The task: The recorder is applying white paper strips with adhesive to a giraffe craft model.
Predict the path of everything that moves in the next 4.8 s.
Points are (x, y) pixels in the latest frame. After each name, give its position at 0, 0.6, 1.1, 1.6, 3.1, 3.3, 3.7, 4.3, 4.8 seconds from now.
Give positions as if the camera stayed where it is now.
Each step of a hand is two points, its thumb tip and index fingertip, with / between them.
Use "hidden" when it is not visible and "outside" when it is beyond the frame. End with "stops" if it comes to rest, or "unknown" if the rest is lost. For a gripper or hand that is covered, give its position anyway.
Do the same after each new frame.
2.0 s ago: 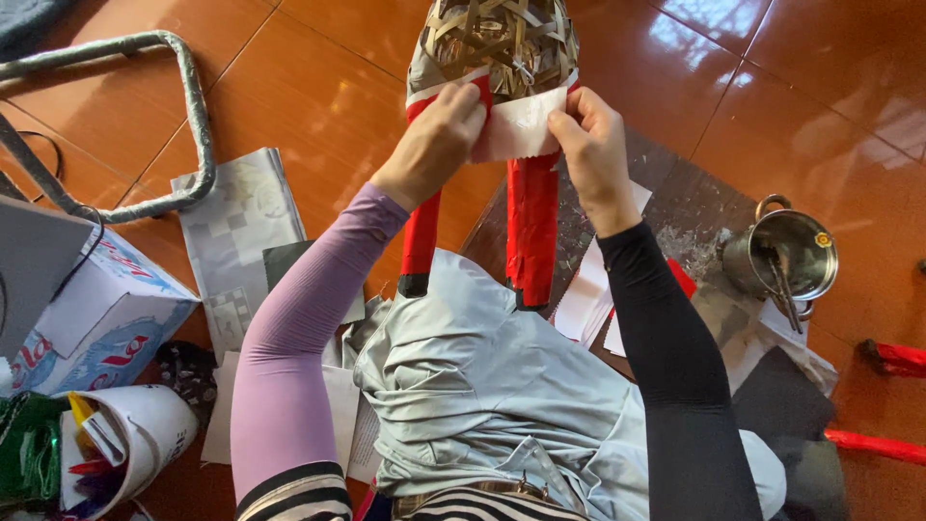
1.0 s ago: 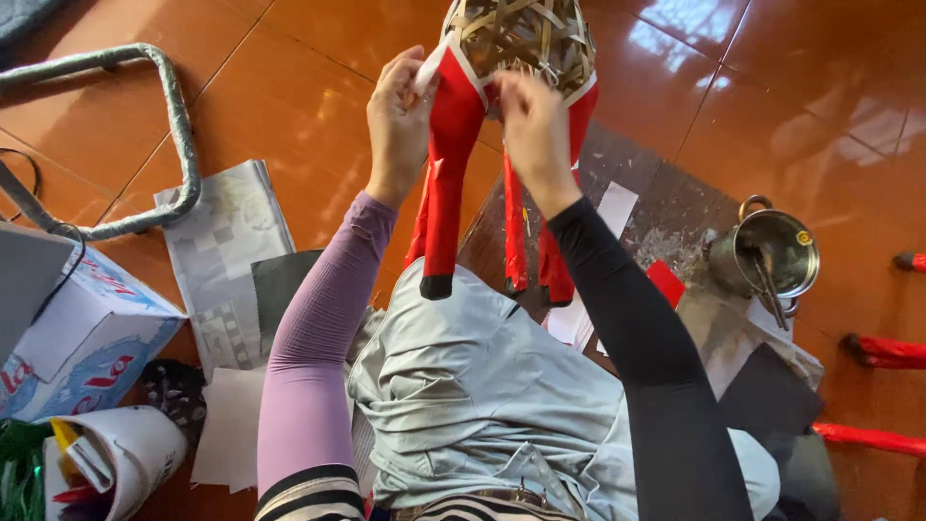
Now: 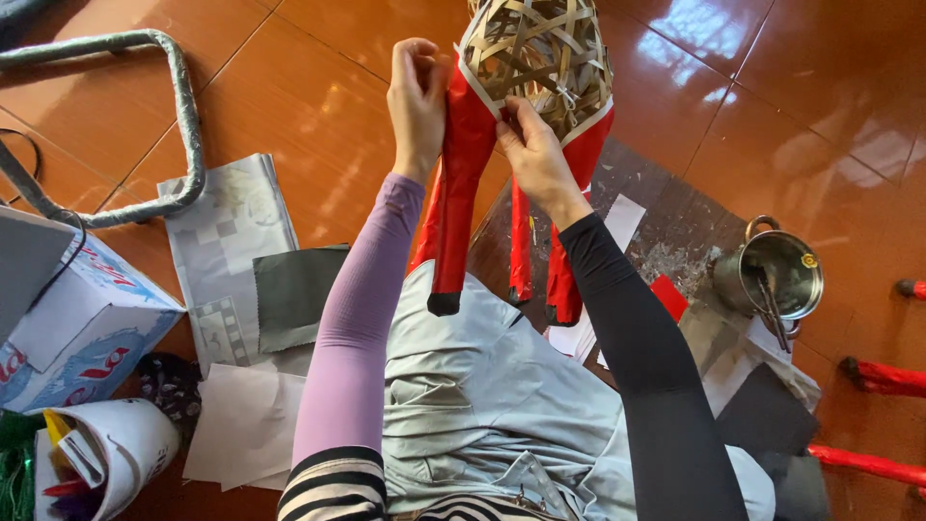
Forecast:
woven bamboo giraffe model with red legs: (532, 84) (532, 84) (532, 93) (506, 130) (460, 139) stops
red and white paper strip: (619, 227) (619, 227) (619, 227) (619, 227) (591, 259) (584, 259) (584, 269) (561, 275) (557, 278)
glue brush: (771, 308) (771, 308) (771, 308) (771, 308) (716, 330) (625, 278) (627, 229) (580, 379) (617, 389)
left hand: (447, 61)/(439, 56) (459, 61)/(467, 62) (464, 215)/(436, 170) (430, 287)/(438, 251) (559, 328)/(563, 315) (557, 337)/(560, 319) (564, 343)/(575, 327) (538, 320)/(547, 322) (536, 308)/(555, 315)
right hand: (498, 122)/(494, 105) (503, 112)/(494, 109) (503, 95)/(497, 109) (611, 228)/(602, 191) (720, 349)/(720, 338) (648, 327)/(643, 300) (615, 280)/(628, 255) (587, 443)/(588, 409) (604, 454)/(609, 424)

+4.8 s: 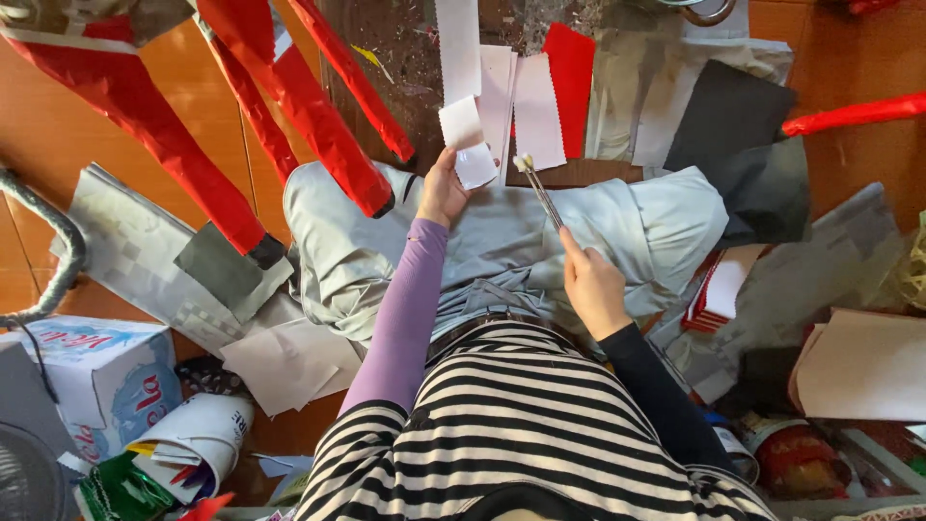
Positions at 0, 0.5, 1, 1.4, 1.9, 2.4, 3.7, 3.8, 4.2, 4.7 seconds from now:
woven bamboo giraffe model with red legs: (166, 29) (166, 29) (166, 29) (166, 29) outside (277, 16) (273, 1) outside outside outside
red and white paper strip: (462, 94) (475, 89) (491, 104) (498, 118) (550, 123) (433, 119) (340, 88) (336, 86) (328, 90) (337, 90)
glue brush: (543, 195) (688, 6) stops
left hand: (450, 145)/(477, 139) (467, 142)/(481, 124) (494, 138)/(498, 128) (484, 149)/(502, 146) (350, 159)/(355, 126) (376, 174)/(430, 158) (407, 115)/(412, 119) (399, 115)/(411, 115) (327, 102)/(348, 66) (308, 100)/(332, 58)
right hand: (561, 262)/(553, 232) (677, 78)/(686, 61) (524, 151)/(518, 140) (541, 148)/(538, 138) (578, 144)/(579, 131) (446, 120)/(452, 122) (265, 104)/(290, 106) (266, 106)/(283, 108) (326, 117)/(307, 111) (358, 147)/(372, 100)

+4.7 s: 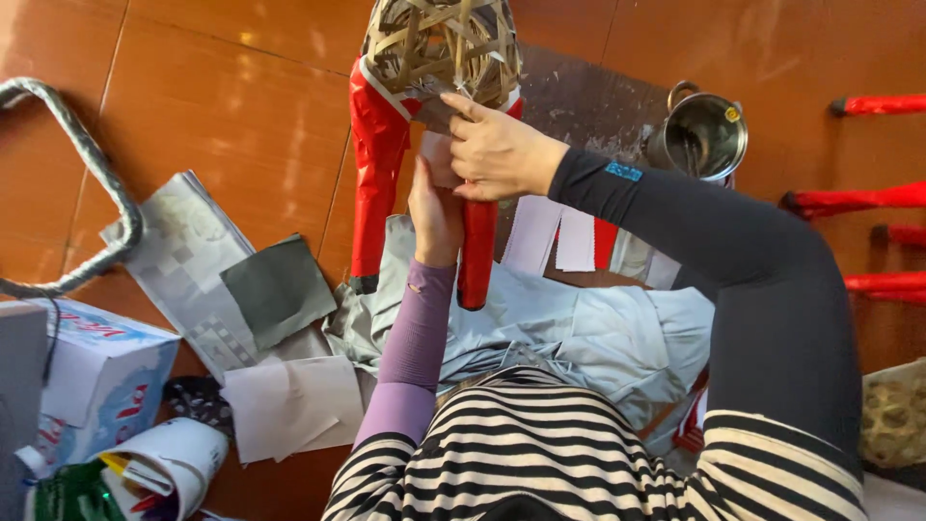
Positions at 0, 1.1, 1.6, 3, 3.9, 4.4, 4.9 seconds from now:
woven bamboo giraffe model with red legs: (438, 80) (428, 79) (430, 78) (427, 86) (433, 108) (388, 112) (388, 112)
red and white paper strip: (440, 156) (489, 123) (483, 113) (474, 127) hidden hidden hidden
red and white paper strip: (531, 236) (531, 236) (531, 236) (531, 236) (531, 236) (536, 212) (530, 195)
left hand: (417, 157)/(443, 135) (491, 159)/(481, 118) (497, 168)/(497, 105) (494, 178)/(465, 111) (432, 271)/(450, 254) (516, 256)/(500, 241) (509, 233)/(501, 229)
right hand: (461, 194)/(482, 164) (490, 172)/(504, 131) (493, 111)/(486, 101) (482, 75)/(499, 44) (493, 105)/(492, 93) (582, 237)/(580, 229) (688, 178)/(695, 171)

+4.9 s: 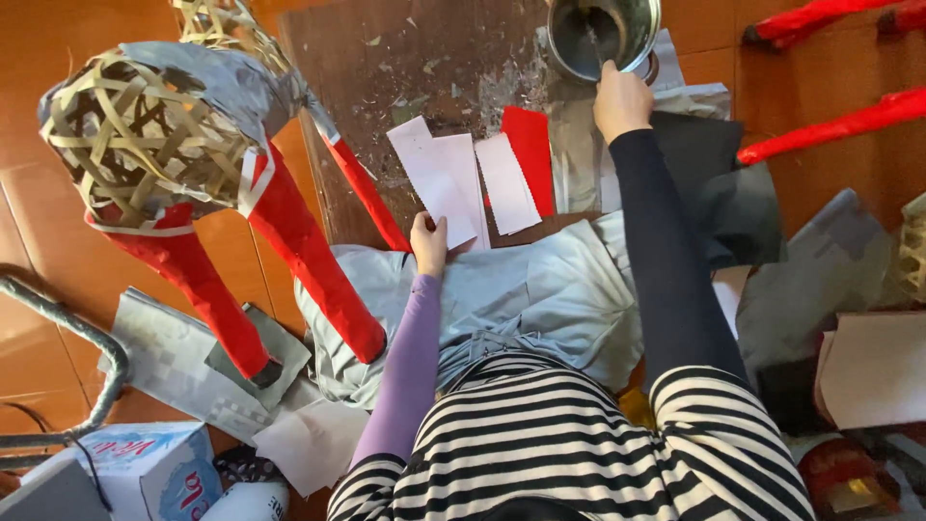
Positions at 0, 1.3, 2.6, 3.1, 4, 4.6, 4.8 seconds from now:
red and white paper strip: (431, 181) (432, 195) (424, 191) (411, 198) (302, 174) (284, 152) (290, 128)
glue brush: (596, 46) (450, 264) (558, 97) stops
left hand: (441, 216)/(433, 214) (437, 223)/(452, 217) (429, 219)/(443, 208) (418, 218)/(417, 212) (251, 219)/(266, 195) (210, 213)/(209, 179) (220, 195)/(223, 169)
right hand: (604, 87)/(611, 74) (505, 305)/(487, 277) (492, 179)/(488, 156) (591, 111)/(551, 116) (337, 174)/(317, 167) (324, 139)/(277, 134) (311, 132)/(304, 140)

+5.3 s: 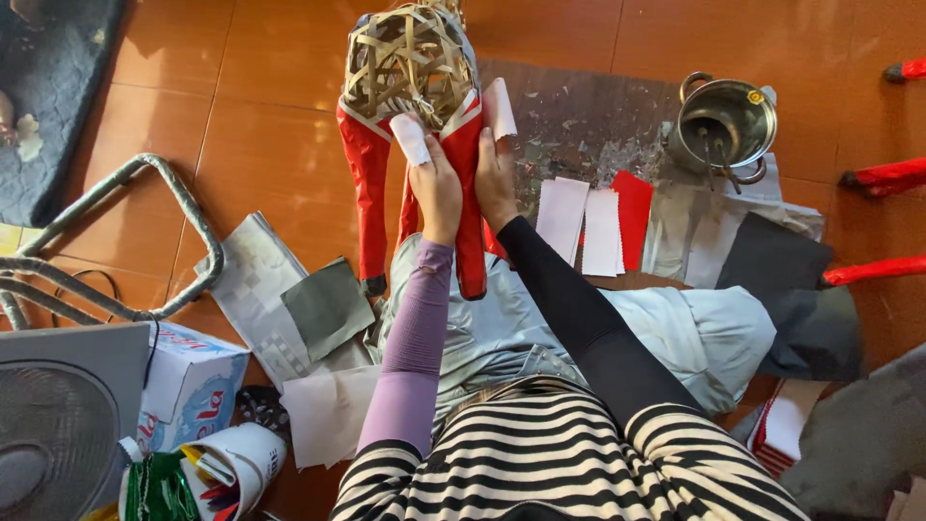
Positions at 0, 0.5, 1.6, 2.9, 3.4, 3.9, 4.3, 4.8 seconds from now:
woven bamboo giraffe model with red legs: (412, 90) (402, 87) (399, 96) stops
red and white paper strip: (485, 116) (478, 115) (440, 117) (434, 110) (438, 117) (447, 117) (432, 125) (434, 123)
left hand: (429, 136)/(413, 116) (429, 128)/(428, 116) (436, 131)/(417, 101) (449, 133)/(428, 86) (449, 139)/(406, 96) (431, 146)/(442, 99) (425, 155)/(408, 130) (439, 158)/(419, 130)
right hand: (487, 131)/(481, 117) (476, 135)/(480, 108) (437, 116)/(449, 88) (447, 128)/(459, 127) (447, 122)/(461, 127) (453, 113)/(462, 118) (449, 114)/(464, 127) (475, 109)/(486, 72)

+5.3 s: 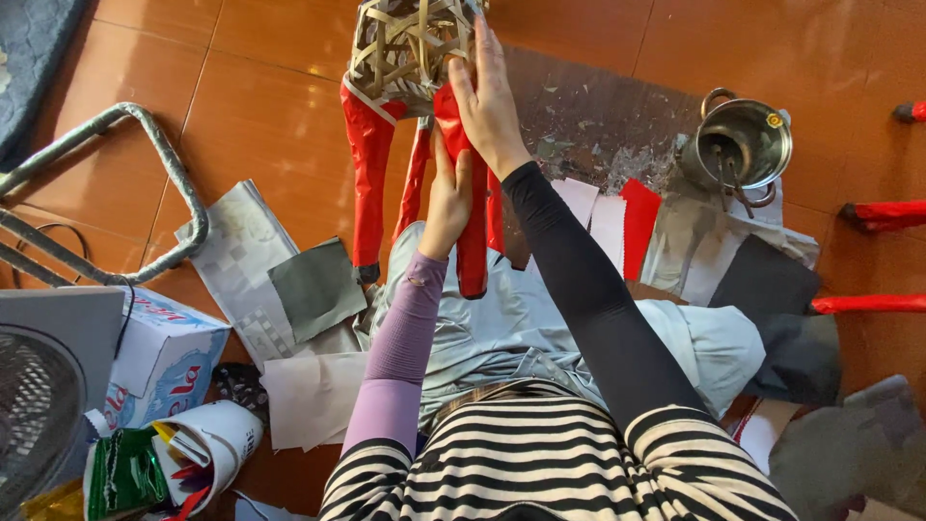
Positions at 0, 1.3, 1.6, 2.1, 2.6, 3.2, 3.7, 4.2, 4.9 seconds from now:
red and white paper strip: (453, 116) (462, 92) stops
red and white paper strip: (574, 205) (574, 205) (642, 149) (646, 153) (662, 150) (576, 155) (542, 164) (557, 168) (563, 175)
glue brush: (735, 185) (735, 185) (735, 185) (727, 168) (720, 154) (574, 210) (545, 231) (558, 281) (561, 192)
left hand: (467, 154)/(440, 127) (491, 244)/(500, 240) (527, 246)/(524, 241) (514, 236)/(523, 235) (521, 238)/(529, 232) (531, 245)/(538, 242) (526, 247)/(534, 245) (518, 242)/(523, 242) (521, 249)/(530, 246)
right hand: (452, 67)/(482, 16) (536, 226)/(547, 218) (545, 249)/(551, 249) (581, 226)/(587, 216) (716, 190)/(720, 177) (601, 259)/(596, 228) (568, 291)/(568, 253) (576, 334)/(574, 309) (569, 247)/(573, 216)

